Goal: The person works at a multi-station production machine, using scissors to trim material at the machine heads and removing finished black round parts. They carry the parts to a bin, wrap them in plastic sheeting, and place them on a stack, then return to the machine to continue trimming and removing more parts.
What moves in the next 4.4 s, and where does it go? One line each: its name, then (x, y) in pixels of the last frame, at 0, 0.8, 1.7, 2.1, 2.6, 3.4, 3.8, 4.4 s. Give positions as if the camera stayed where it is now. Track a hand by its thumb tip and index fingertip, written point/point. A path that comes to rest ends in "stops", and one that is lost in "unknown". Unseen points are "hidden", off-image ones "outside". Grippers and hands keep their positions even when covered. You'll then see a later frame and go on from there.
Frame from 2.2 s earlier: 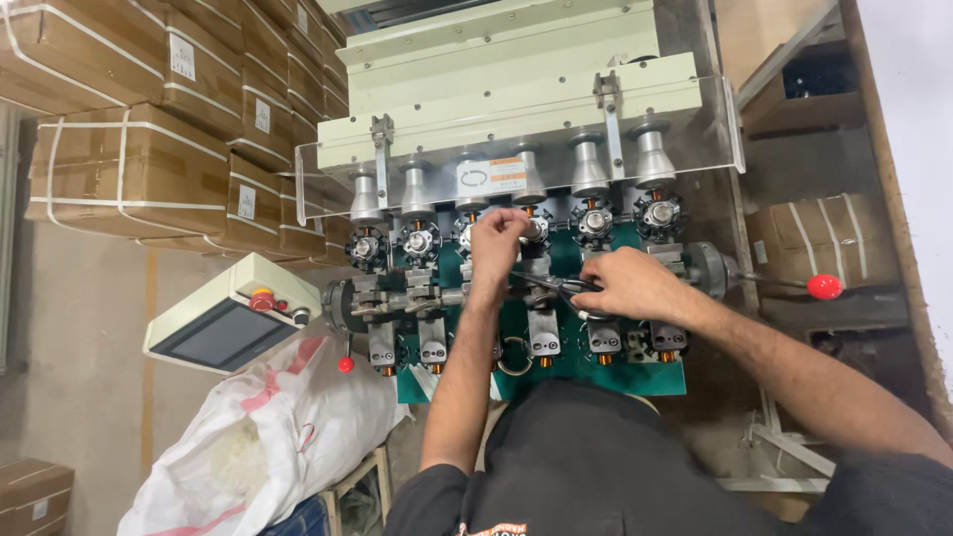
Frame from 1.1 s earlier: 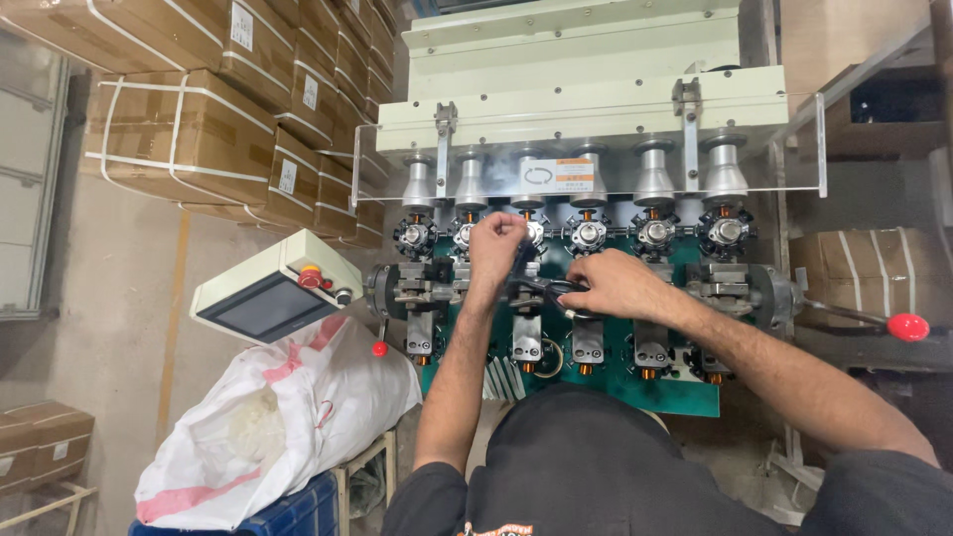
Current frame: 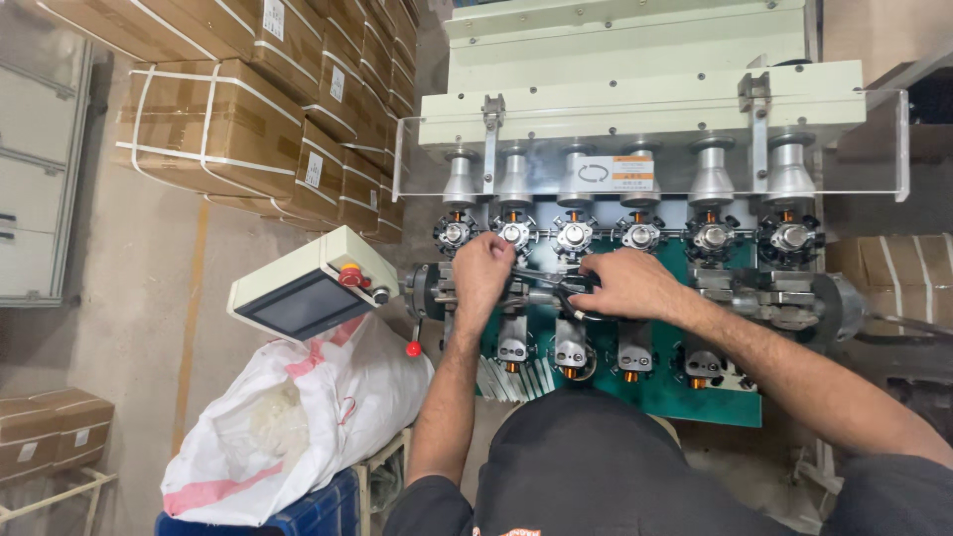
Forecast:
black-handled scissors: (560, 283) (555, 301) (550, 289) (473, 287) (487, 308) (678, 422) (651, 390) (644, 387)
left hand: (509, 246)/(503, 248) (481, 256)/(492, 249) (442, 246)/(431, 248) (450, 232)/(450, 229) (432, 264)/(438, 258) (446, 309)/(451, 299) (444, 398)/(447, 390) (431, 316)/(452, 315)
right hand: (579, 304)/(590, 277) (579, 322)/(590, 303) (563, 316)/(575, 287) (486, 300)/(502, 287) (503, 326)/(518, 310) (674, 435)/(691, 430) (635, 391)/(655, 386) (478, 418)/(489, 416)

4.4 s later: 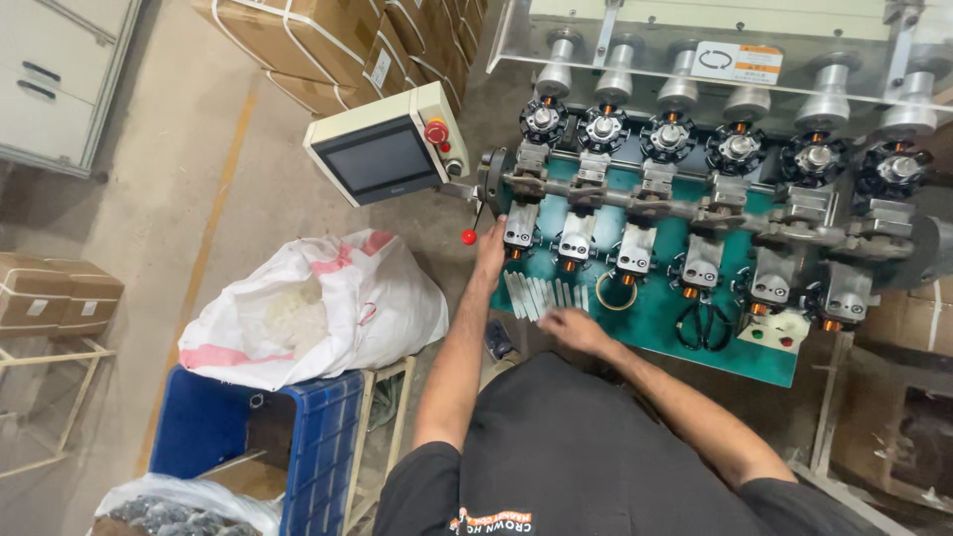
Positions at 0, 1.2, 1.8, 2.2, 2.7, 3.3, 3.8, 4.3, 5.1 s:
black round stator with copper coil: (517, 246) (532, 292) (546, 289) (544, 294) (510, 338) (549, 302) (579, 300) (566, 310) (572, 276)
black round stator with copper coil: (570, 256) (570, 256) (570, 256) (570, 256) (570, 256) (570, 256) (570, 256) (570, 256) (569, 305)
left hand: (505, 207)/(523, 215) (541, 294)/(537, 284) (520, 268)/(551, 274) (544, 288)/(547, 281) (514, 334)/(515, 333) (560, 310)/(555, 286) (586, 315)/(587, 267) (566, 287)/(569, 293) (581, 317)/(580, 297)
right hand: (531, 318)/(538, 323) (581, 311)/(579, 306) (566, 287)/(562, 278) (581, 319)/(582, 313) (586, 317)/(587, 322) (597, 319)/(600, 326) (602, 324)/(610, 295) (574, 294)/(573, 291) (575, 283)/(579, 291)

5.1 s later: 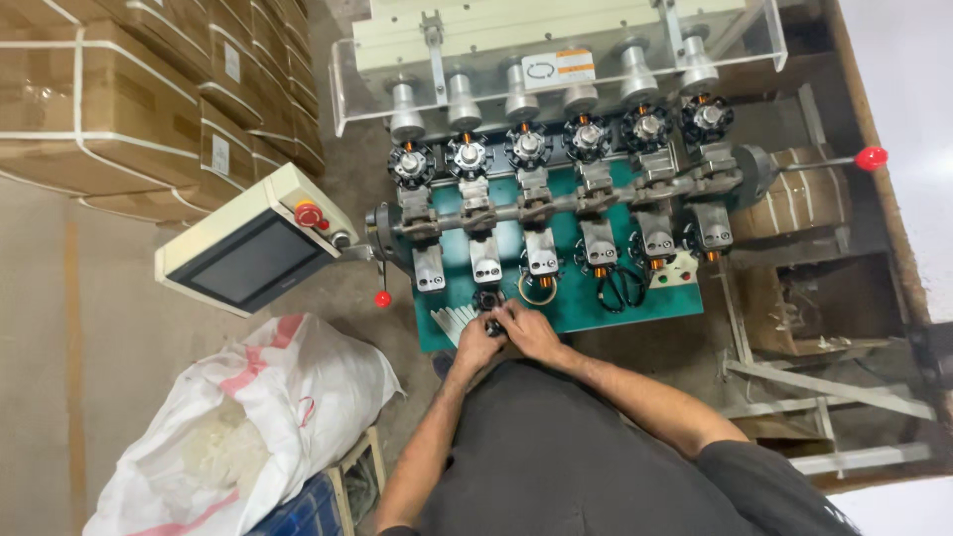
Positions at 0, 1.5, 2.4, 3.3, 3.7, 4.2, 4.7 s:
black round stator with copper coil: (494, 325) (473, 318) (473, 349) (497, 329) (513, 322) (504, 359) (490, 298)
white tape strip: (511, 324) (511, 324) (492, 330) (521, 312) (519, 307) hidden hidden
left hand: (510, 329)/(501, 310) (475, 313)/(475, 310) (486, 356)/(470, 328) (506, 329)/(495, 304) (523, 329)/(518, 300) (508, 339)/(511, 335) (473, 286)/(475, 282)
right hand: (492, 303)/(499, 307) (520, 325)/(522, 327) (500, 326)/(511, 333) (546, 323)/(554, 330) (537, 305)/(536, 301) (508, 340)/(513, 338) (510, 290)/(506, 292)

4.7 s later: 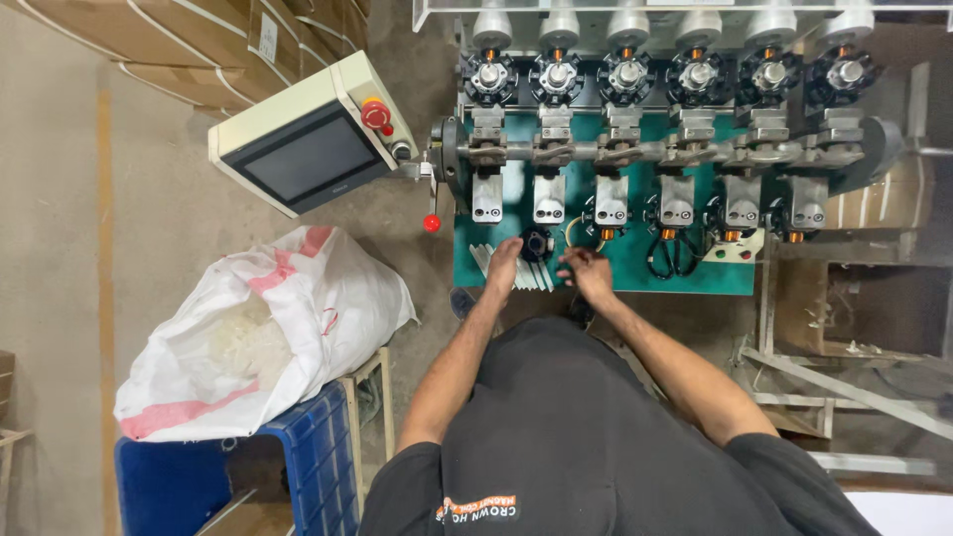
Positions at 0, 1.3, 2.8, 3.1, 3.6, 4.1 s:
black round stator with copper coil: (608, 225) (591, 263) (556, 260) (511, 283) (508, 302) (551, 287)
left hand: (522, 227)/(522, 222) (602, 257)/(583, 235) (550, 250)/(546, 243) (511, 281)/(510, 278) (516, 312)/(505, 293) (549, 293)/(548, 269)
right hand: (561, 238)/(555, 239) (603, 228)/(587, 252) (570, 288)/(571, 282) (552, 285)/(554, 298) (548, 266)/(545, 272) (583, 282)/(586, 288)

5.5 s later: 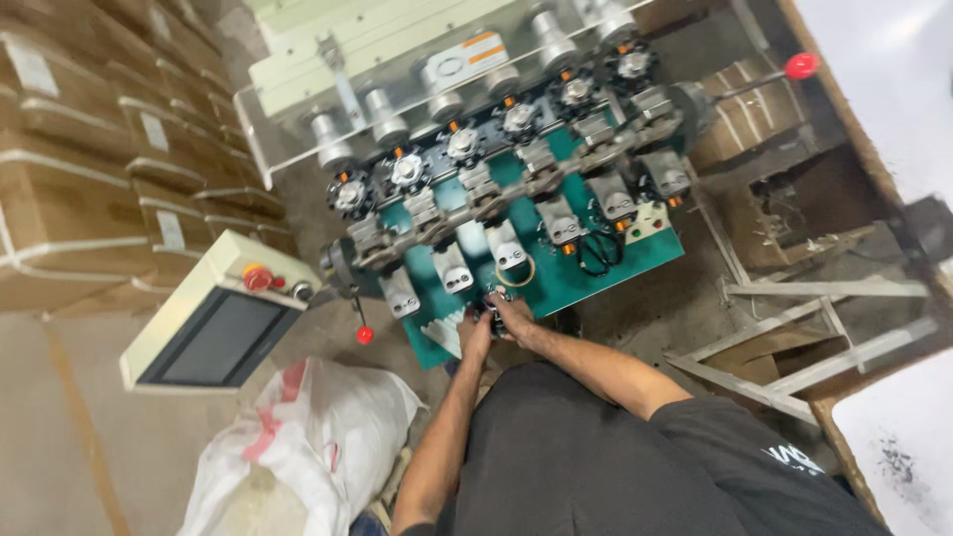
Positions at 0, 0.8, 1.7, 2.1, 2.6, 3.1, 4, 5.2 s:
black round stator with copper coil: (493, 317) outside outside hidden hidden hidden hidden hidden
black round stator with copper coil: (494, 313) outside outside hidden hidden hidden hidden hidden
black round stator with copper coil: (496, 307) outside outside hidden hidden hidden hidden hidden
black round stator with copper coil: (564, 238) (551, 243) (578, 248) (564, 289) (527, 300) (493, 291) (509, 299) (454, 362)
left hand: (496, 295)/(481, 292) (520, 214)/(532, 214) (535, 201)/(563, 208) (564, 288)/(558, 273) (519, 288)/(523, 282) (486, 281)/(473, 270) (495, 282)/(503, 276) (467, 360)/(441, 344)
right hand: (481, 287)/(485, 302) outside/(943, 497) (587, 202)/(560, 225) (561, 241)/(552, 248) (553, 288)/(549, 286) (545, 276)/(542, 268) (518, 294)/(512, 284) (472, 329)/(485, 332)

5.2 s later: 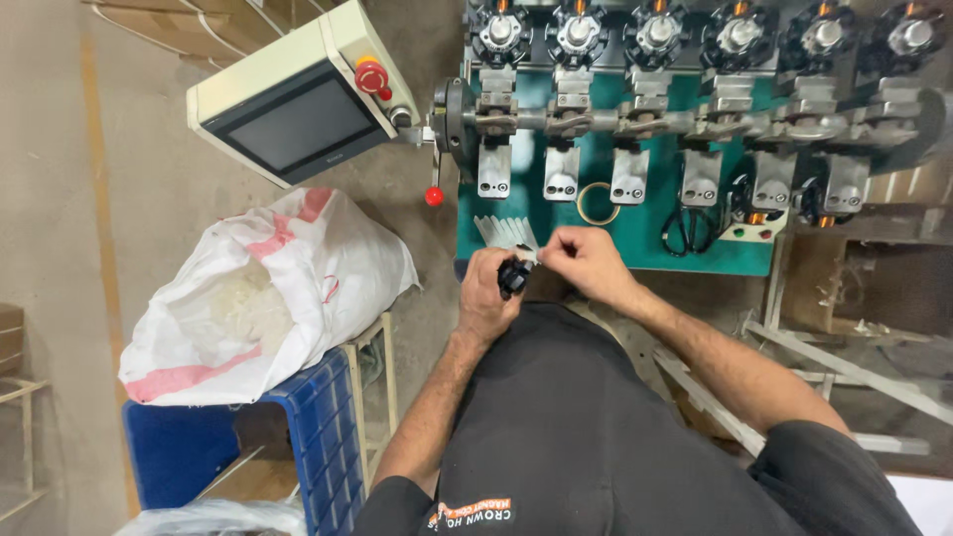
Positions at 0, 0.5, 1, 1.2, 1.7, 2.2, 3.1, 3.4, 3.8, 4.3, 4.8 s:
black round stator with copper coil: (514, 275) (574, 251) (555, 274) (553, 244) (564, 210) stops
black round stator with copper coil: (761, 205) (761, 205) (761, 205) (761, 205) (761, 205) (746, 207) (587, 267) (570, 254) (569, 254) (534, 230) (487, 286)
white tape strip: (527, 256) (585, 237) hidden hidden hidden hidden hidden hidden hidden hidden hidden
left hand: (521, 279)/(510, 251) (578, 262)/(578, 230) (561, 262)/(569, 249) (551, 229)/(544, 220) (724, 212)/(718, 197) (736, 165)/(719, 155) (576, 235)/(591, 243) (555, 222)/(582, 234) (552, 219)/(578, 231) (540, 225)/(536, 214) (493, 279)/(493, 272)
right hand: (541, 251)/(550, 260) (605, 234)/(607, 229) (563, 263)/(569, 259) (555, 225)/(559, 221) (797, 225)/(773, 222) (772, 188)/(754, 177) (593, 227)/(586, 217) (589, 244)/(578, 233) (592, 238)/(582, 229) (567, 250)/(574, 255) (537, 236)/(538, 242)

